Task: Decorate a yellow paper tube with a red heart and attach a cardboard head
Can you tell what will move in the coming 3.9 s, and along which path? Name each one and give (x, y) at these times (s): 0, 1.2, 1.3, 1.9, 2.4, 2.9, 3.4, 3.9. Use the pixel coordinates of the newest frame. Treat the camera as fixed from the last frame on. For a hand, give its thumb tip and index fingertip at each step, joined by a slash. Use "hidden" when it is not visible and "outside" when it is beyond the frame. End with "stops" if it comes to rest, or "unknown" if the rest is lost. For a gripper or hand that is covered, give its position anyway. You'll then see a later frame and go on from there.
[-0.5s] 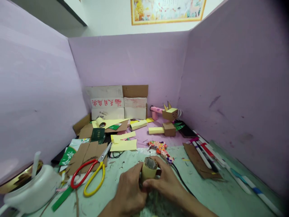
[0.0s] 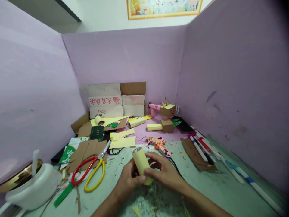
round yellow paper tube: (142, 165) (115, 154) (114, 155) (101, 180) stops
creased yellow paper tube: (138, 122) (138, 122) (138, 122) (138, 122) (140, 111) (157, 161) (157, 164) (123, 143)
left hand: (148, 178)/(149, 158) (121, 163)/(118, 154) (114, 166)/(115, 154) (139, 116)/(137, 114) (140, 117)/(138, 114) (158, 177)/(152, 157) (161, 180)/(160, 162) (130, 143)/(128, 144)
right hand: (144, 170)/(140, 156) (161, 145)/(162, 140) (163, 143)/(163, 139) (161, 148)/(159, 145) (160, 145)/(160, 143) (156, 159)/(150, 150) (161, 174)/(149, 149) (166, 156)/(170, 153)

